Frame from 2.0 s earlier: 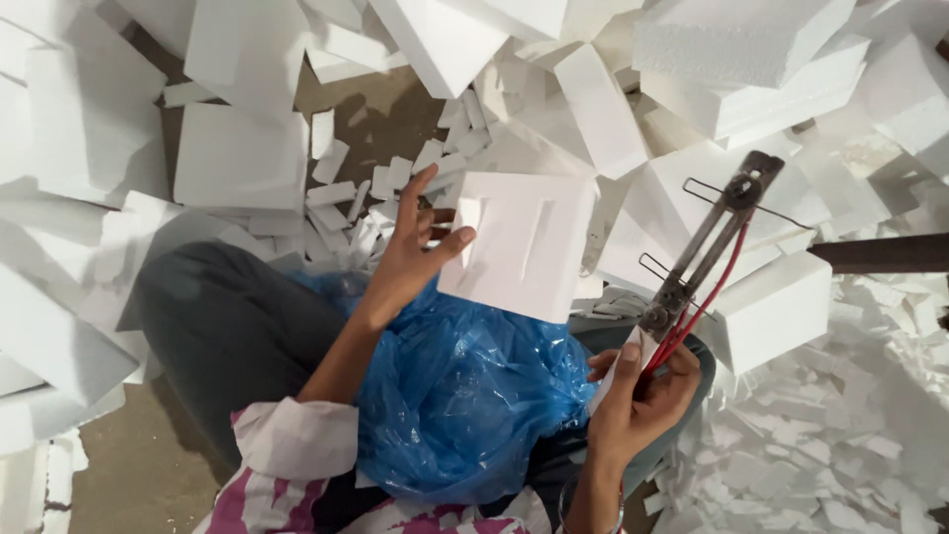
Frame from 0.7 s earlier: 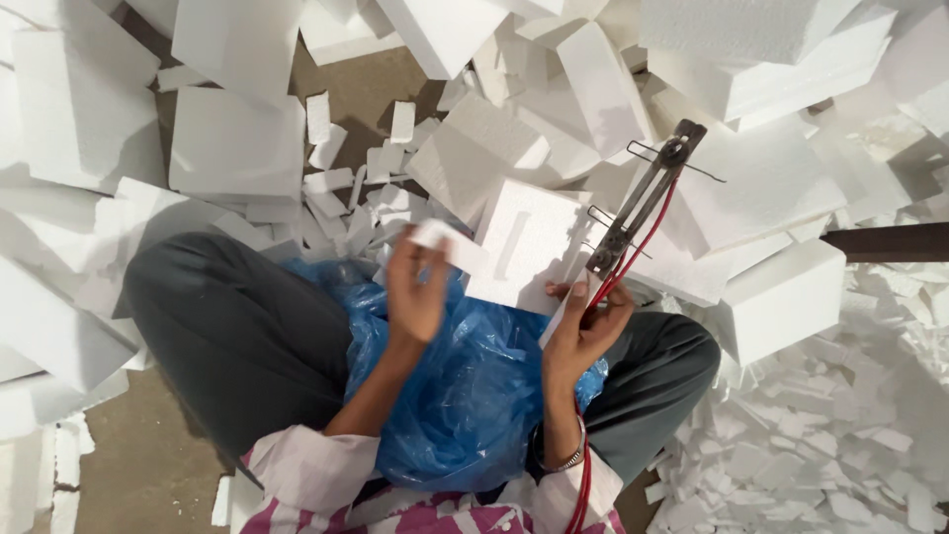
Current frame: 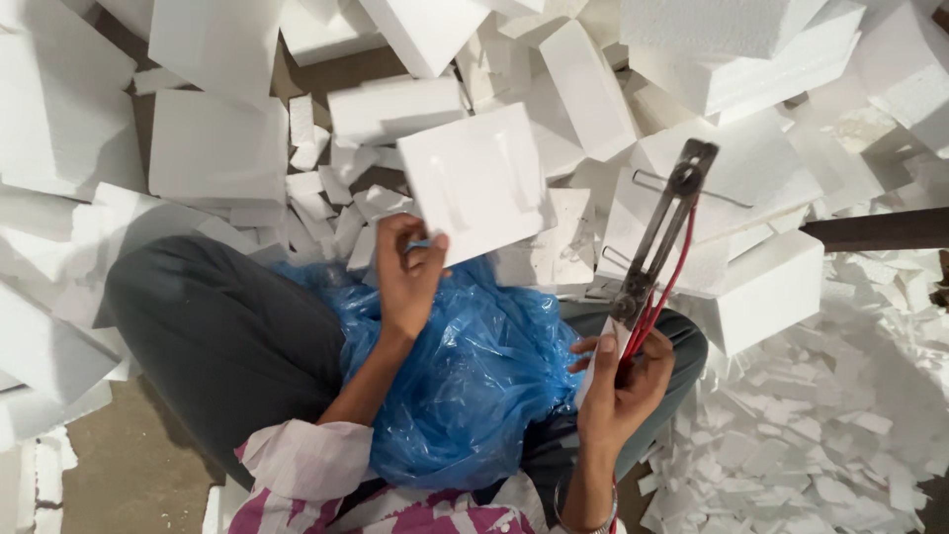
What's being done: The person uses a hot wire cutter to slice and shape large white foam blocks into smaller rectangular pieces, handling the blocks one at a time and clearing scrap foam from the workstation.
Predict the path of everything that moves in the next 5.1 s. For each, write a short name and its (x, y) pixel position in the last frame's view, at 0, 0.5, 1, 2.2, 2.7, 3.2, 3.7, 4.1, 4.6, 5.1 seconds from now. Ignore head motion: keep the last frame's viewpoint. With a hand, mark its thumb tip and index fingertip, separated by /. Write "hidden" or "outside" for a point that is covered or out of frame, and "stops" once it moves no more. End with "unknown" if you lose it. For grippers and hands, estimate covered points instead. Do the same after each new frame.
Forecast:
hot wire cutter with red cable: (660, 242) (584, 245) (561, 243) (516, 246) (498, 249) (595, 231) (613, 227) (622, 229) (661, 243) (583, 232)
square white foam block: (474, 182) (524, 223) (521, 222) (517, 227) (515, 228) (498, 217) hidden hidden hidden hidden
square white foam block: (396, 113) (396, 113) (396, 113) (396, 113) (396, 113) (396, 113) (396, 113) (453, 165) (485, 184) (505, 195)
left hand: (454, 246)/(432, 223) (476, 257)/(458, 229) (478, 259)/(457, 230) (478, 265)/(456, 225) (477, 268)/(454, 227) (442, 251)/(426, 206) (287, 162)/(263, 126) (398, 193)/(344, 151) (411, 211)/(404, 219) (467, 251)/(443, 211)
right hand: (611, 339)/(632, 330) (571, 326)/(583, 318) (553, 314)/(566, 305) (505, 323)/(520, 312) (489, 329)/(502, 318) (549, 325)/(569, 318) (579, 299)/(594, 302) (577, 303)/(592, 301) (599, 325)/(614, 321) (569, 317)/(580, 303)

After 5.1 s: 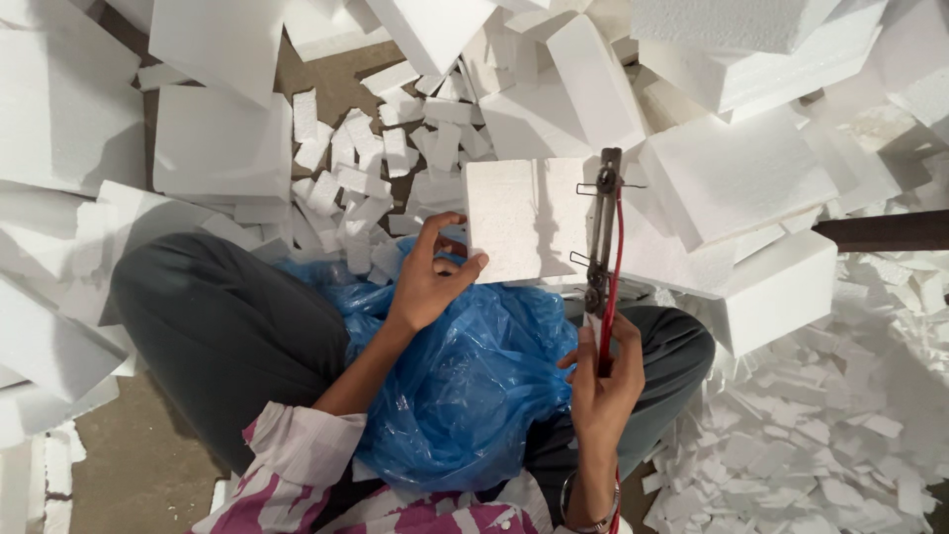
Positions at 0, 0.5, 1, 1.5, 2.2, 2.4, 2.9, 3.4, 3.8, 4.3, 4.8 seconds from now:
hot wire cutter with red cable: (603, 243) (578, 237) (561, 237) (543, 237) (517, 239) (510, 239) (500, 239) (534, 233) (639, 187) (625, 202) (574, 229)
left hand: (482, 260)/(459, 217) (482, 260)/(457, 218) (479, 261)/(455, 212) (479, 260)/(457, 213) (477, 262)/(456, 214) (477, 263)/(455, 215) (477, 262)/(451, 216) (478, 261)/(453, 221) (457, 237)/(448, 198) (489, 257)/(449, 202) (461, 245)/(431, 179)
right hand: (588, 330)/(599, 316) (567, 317)/(577, 307) (552, 311)/(566, 301) (532, 314)/(546, 308) (508, 319)/(522, 308) (501, 319)/(516, 309) (496, 321)/(507, 313) (516, 327)/(529, 320) (592, 279)/(609, 278) (574, 289)/(588, 285) (564, 321)/(574, 312)

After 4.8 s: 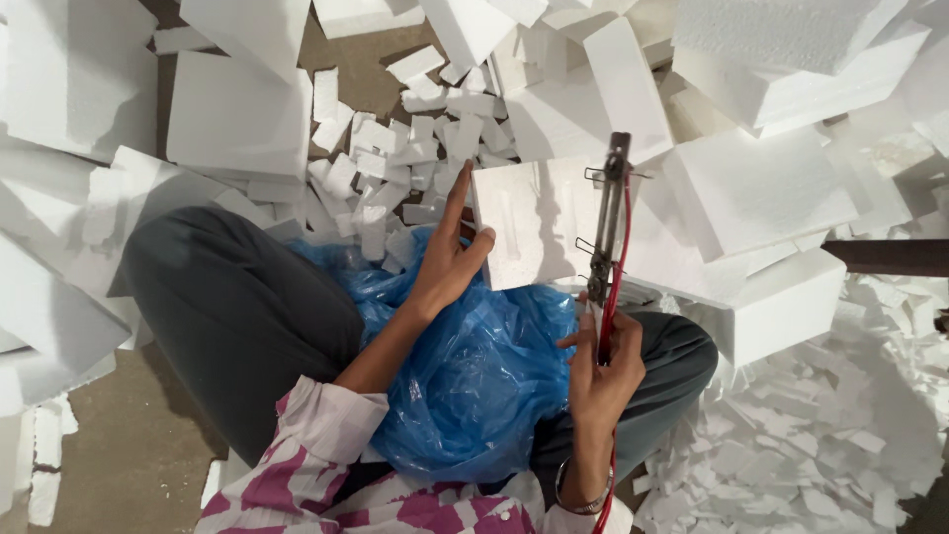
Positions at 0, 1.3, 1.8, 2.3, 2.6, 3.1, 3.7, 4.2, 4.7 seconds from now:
hot wire cutter with red cable: (608, 227) (585, 228) (596, 230) (579, 236) (577, 237) (569, 238) (545, 239) (530, 239) (539, 242)
right hand: (590, 318)/(600, 310) (584, 313)/(598, 298) (590, 321)/(604, 306) (571, 316)/(585, 306) (566, 318)/(579, 310) (561, 318)/(575, 308) (544, 322)/(559, 311) (527, 323)/(543, 312) (537, 327)/(549, 315)

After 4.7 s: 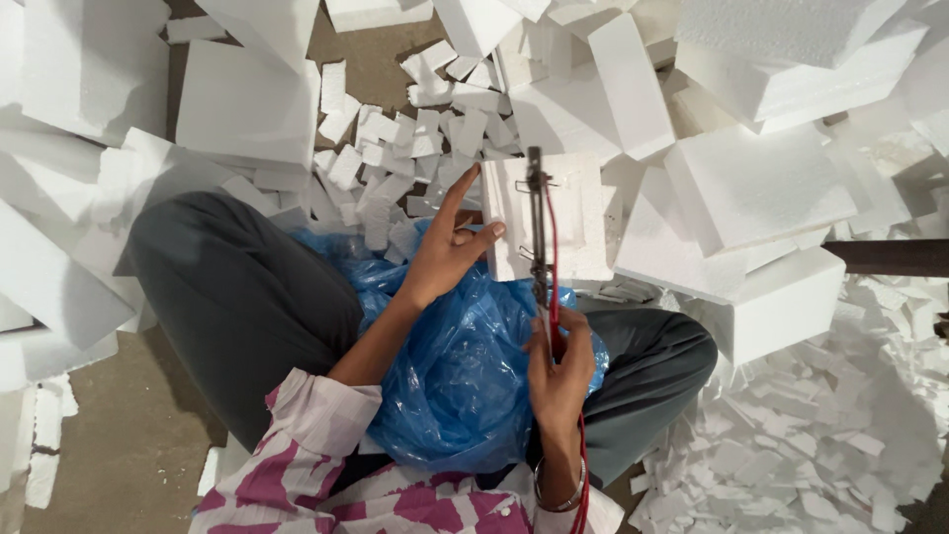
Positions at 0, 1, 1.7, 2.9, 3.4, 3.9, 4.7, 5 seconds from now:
hot wire cutter with red cable: (540, 237) (696, 236) (685, 236) (614, 232) (594, 230) (578, 230) (554, 229) (544, 229)
square white foam block: (248, 107) (248, 107) (283, 44) (563, 210) (561, 209) stops
left hand: (499, 227)/(472, 167) (268, 108)/(179, 41) (229, 99)/(177, 73) (522, 239)/(497, 192) (520, 238)/(495, 191) (503, 236)/(488, 194) stops
right hand: (537, 322)/(549, 311) (637, 307)/(659, 310) (639, 314)/(648, 315) (594, 312)/(605, 310) (581, 303)/(594, 297) (566, 303)/(581, 299) (545, 306)/(559, 299) (537, 308)/(551, 301)

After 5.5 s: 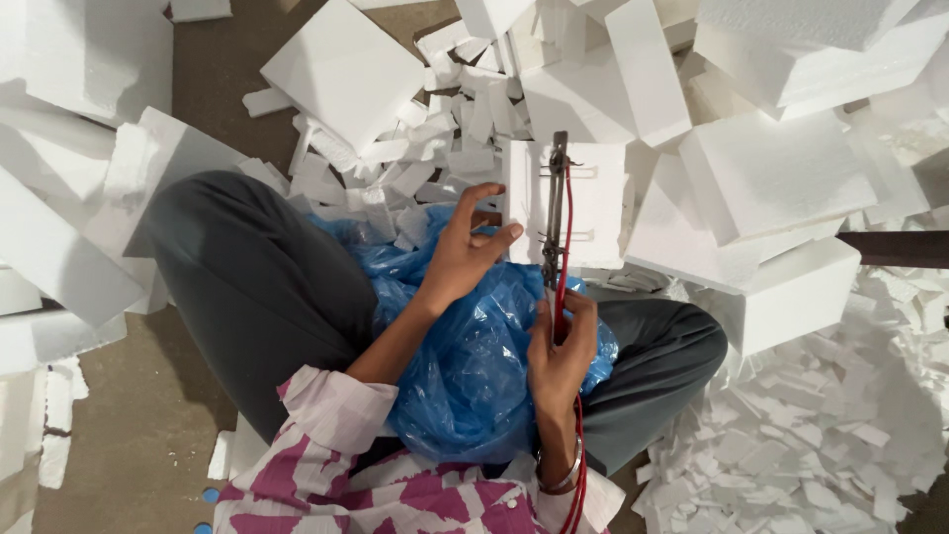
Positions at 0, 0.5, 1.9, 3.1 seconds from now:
hot wire cutter with red cable: (556, 223) (697, 202) (682, 204) (593, 210)
square white foam block: (565, 203) (544, 217) (553, 202) (543, 200)
left hand: (516, 229)/(497, 188) (495, 197)/(498, 168) (510, 186)/(509, 145) (501, 185)/(497, 137)
right hand: (543, 303)/(554, 297) (621, 297)/(643, 294) (634, 298)/(648, 293) (592, 295)/(606, 283)

